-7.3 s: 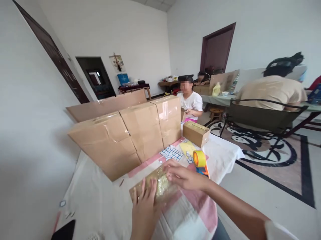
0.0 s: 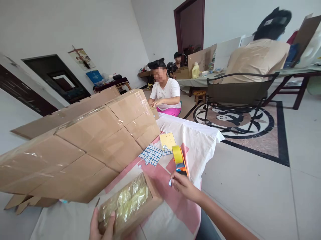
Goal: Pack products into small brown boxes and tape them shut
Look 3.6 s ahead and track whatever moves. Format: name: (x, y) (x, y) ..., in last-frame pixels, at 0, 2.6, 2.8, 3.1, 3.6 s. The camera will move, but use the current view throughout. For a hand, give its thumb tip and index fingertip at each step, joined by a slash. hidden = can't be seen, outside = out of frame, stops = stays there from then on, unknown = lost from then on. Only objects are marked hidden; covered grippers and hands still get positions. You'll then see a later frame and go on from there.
small white label sticker: (170, 183) (156, 199) stops
right hand: (171, 180)/(171, 183) (153, 203)/(149, 189) (155, 201)/(148, 189) (155, 200)/(148, 187) (155, 206)/(148, 185)

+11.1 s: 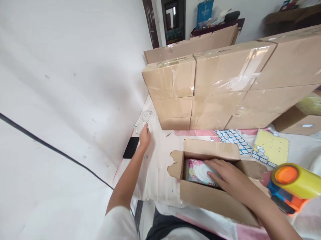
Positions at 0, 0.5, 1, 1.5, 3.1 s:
white plastic slotted spoon: (144, 119) (145, 117) (147, 135) (141, 135) (139, 116)
left hand: (148, 131)/(148, 126) (148, 131)/(144, 130) (140, 164)/(140, 163) (139, 163)/(136, 158) (138, 134)/(136, 134)

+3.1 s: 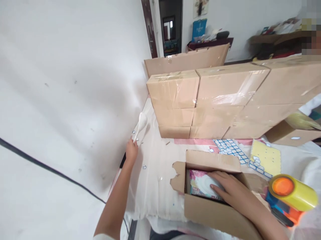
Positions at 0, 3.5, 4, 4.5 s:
small brown cardboard box: (218, 192) (211, 184) (211, 181) (204, 180)
white plastic slotted spoon: (141, 125) (155, 160) stops
right hand: (212, 185)/(206, 175) (270, 215)/(251, 189) (255, 186)/(253, 165) (274, 198)/(257, 185)

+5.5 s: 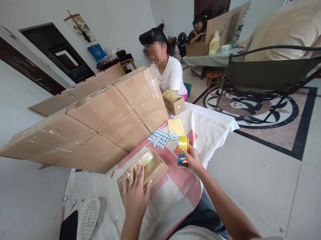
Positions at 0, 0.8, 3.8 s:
tape dispenser with yellow tape roll: (184, 151) (189, 160) (184, 162)
right hand: (182, 148)/(181, 150) (196, 154)/(188, 150) (193, 154)/(189, 157)

